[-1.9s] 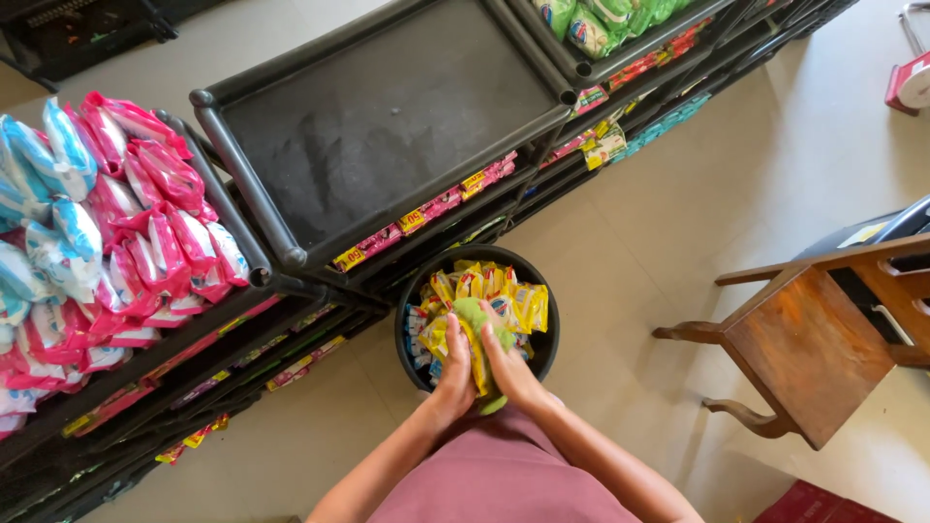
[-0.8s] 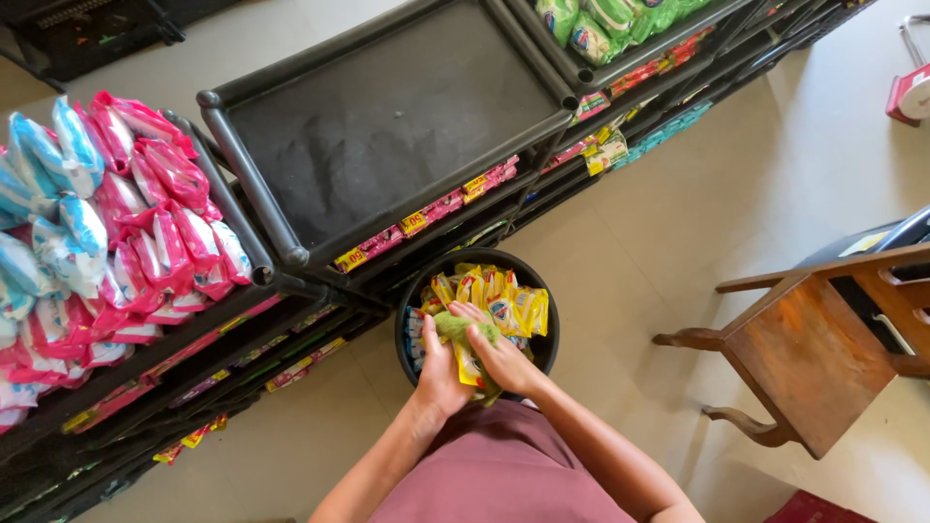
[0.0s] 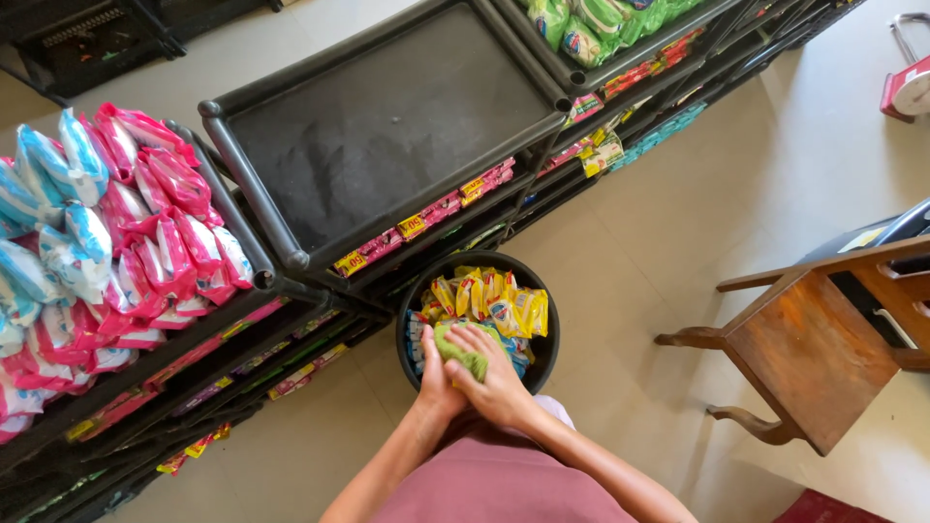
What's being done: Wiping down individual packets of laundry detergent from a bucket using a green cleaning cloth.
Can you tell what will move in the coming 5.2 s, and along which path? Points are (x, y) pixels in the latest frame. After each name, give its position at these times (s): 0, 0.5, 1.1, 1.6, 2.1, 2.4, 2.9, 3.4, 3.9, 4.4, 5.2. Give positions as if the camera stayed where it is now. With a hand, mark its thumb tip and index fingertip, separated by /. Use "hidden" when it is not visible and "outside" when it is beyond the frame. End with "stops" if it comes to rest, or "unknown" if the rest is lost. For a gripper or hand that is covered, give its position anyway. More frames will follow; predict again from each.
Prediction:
green cleaning cloth: (461, 352) (471, 352) (479, 353) (484, 375) (513, 378) (543, 325) (522, 305) (453, 341) (462, 348) (466, 337) (456, 345)
yellow detergent packet: (452, 366) (457, 360) (471, 364) (463, 358) (461, 350) (443, 338) (465, 345) (453, 363) (445, 332) (463, 370) (449, 371)
left hand: (425, 328)/(468, 325) (427, 326)/(474, 323) (437, 325)/(479, 335) (436, 351)/(467, 360) (441, 322)/(463, 318) (421, 310)/(445, 303) (441, 323)/(469, 317) (419, 331)/(460, 320) (403, 327)/(460, 315) (421, 331)/(485, 322) (409, 334)/(468, 327)
right hand: (449, 364)/(444, 329) (451, 379)/(448, 332) (474, 380)/(457, 346) (487, 383)/(463, 362) (509, 401)/(493, 384) (595, 296)/(570, 293) (507, 299)/(516, 293) (445, 368)/(442, 327) (451, 383)/(451, 339) (458, 346)/(458, 315) (445, 370)/(444, 332)

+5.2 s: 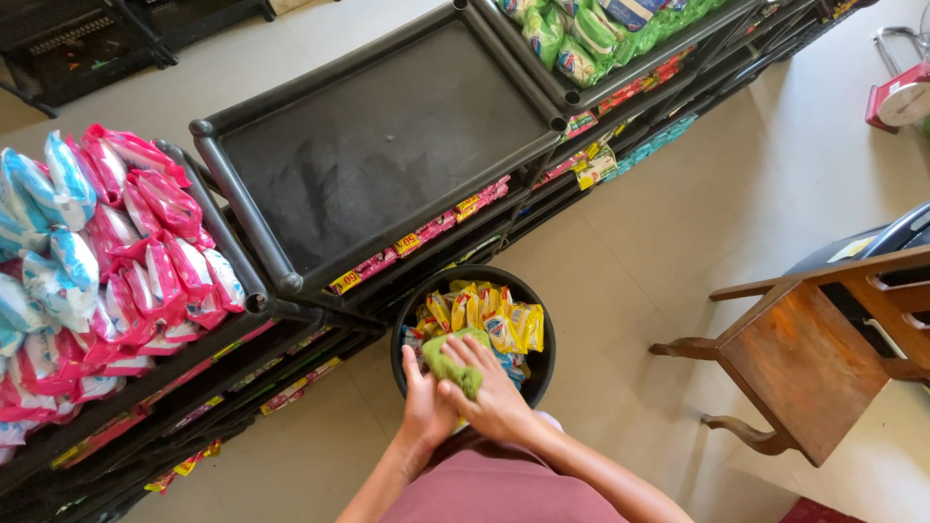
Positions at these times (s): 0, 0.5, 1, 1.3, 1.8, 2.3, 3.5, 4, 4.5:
green cleaning cloth: (455, 362) (460, 355) (464, 374) (456, 356) (464, 357) (459, 352) (473, 366) (469, 370) (503, 339)
yellow detergent packet: (448, 386) (464, 395) (447, 352) (449, 366) (453, 372) (455, 376) (457, 348) (451, 351) (470, 362)
left hand: (407, 350)/(466, 341) (421, 352)/(479, 347) (405, 345)/(455, 333) (417, 340)/(470, 332) (424, 345)/(479, 345) (417, 345)/(472, 334) (424, 344)/(471, 342) (419, 345)/(472, 343) (449, 352)/(476, 341)
right hand: (444, 388)/(442, 348) (449, 361)/(444, 340) (449, 408)/(448, 368) (447, 370)/(446, 340) (456, 366)/(454, 340) (450, 356)/(448, 333) (454, 379)/(448, 353) (451, 388)/(446, 358) (498, 331)/(477, 322)

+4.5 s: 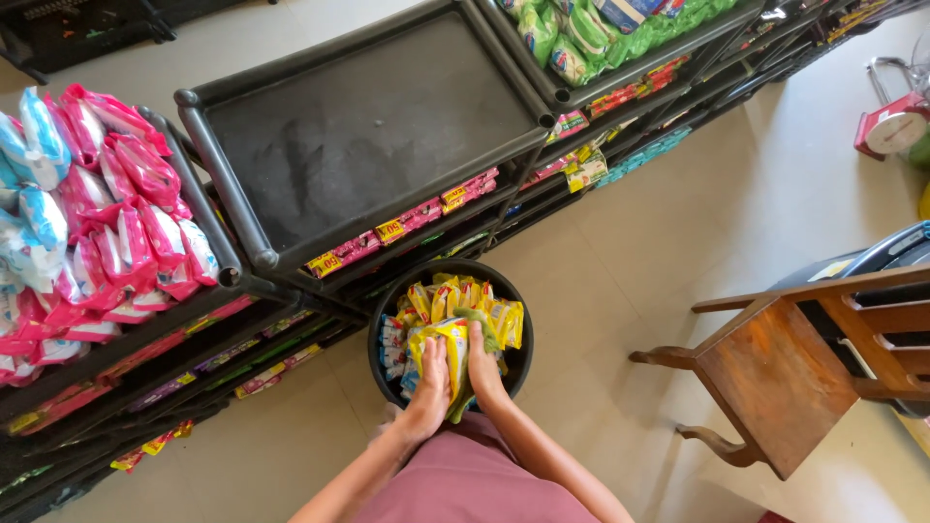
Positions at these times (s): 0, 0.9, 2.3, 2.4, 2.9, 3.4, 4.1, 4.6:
green cleaning cloth: (481, 334) (475, 345) (520, 323) (531, 311) (448, 349) (451, 325) (460, 321) (458, 338)
yellow detergent packet: (446, 356) (439, 362) (443, 336) (438, 333) (435, 330) (428, 333) (439, 342) (436, 339)
left hand: (424, 343)/(454, 335) (404, 327)/(430, 324) (401, 320)/(431, 309) (403, 320)/(433, 308) (408, 324)/(457, 310) (397, 331)/(459, 307) (411, 343)/(468, 322) (410, 337)/(470, 321)
right hand: (476, 325)/(456, 316) (435, 365)/(442, 348) (523, 308)/(522, 307) (533, 307)/(529, 304) (432, 378)/(442, 324) (440, 347)/(451, 299) (454, 335)/(461, 294) (448, 362)/(458, 318)

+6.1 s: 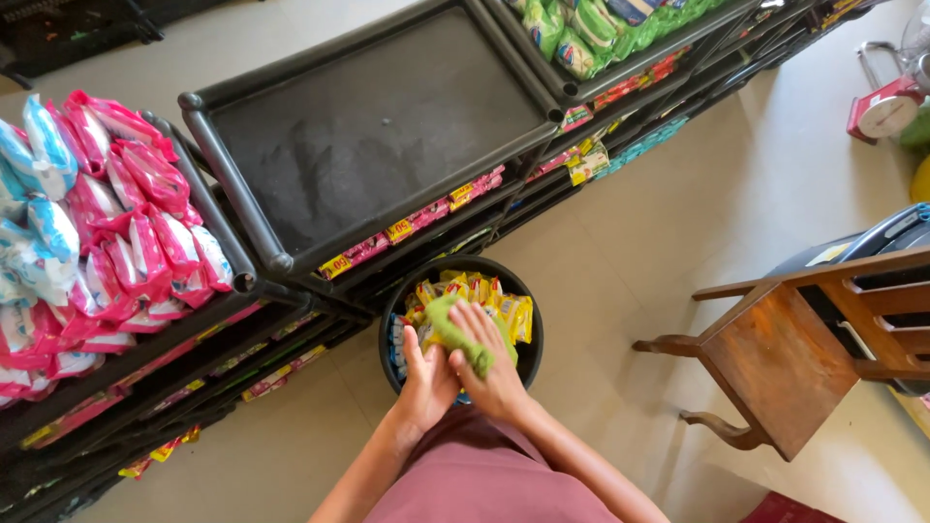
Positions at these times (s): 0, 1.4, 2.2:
green cleaning cloth: (462, 333) (488, 357) (487, 351)
yellow detergent packet: (437, 341) (461, 331) (447, 342)
left hand: (405, 330)/(473, 320) (475, 354)/(464, 353) (458, 350)/(423, 372)
right hand: (450, 356)/(452, 314) (482, 298)/(484, 325) (460, 354)/(463, 339)

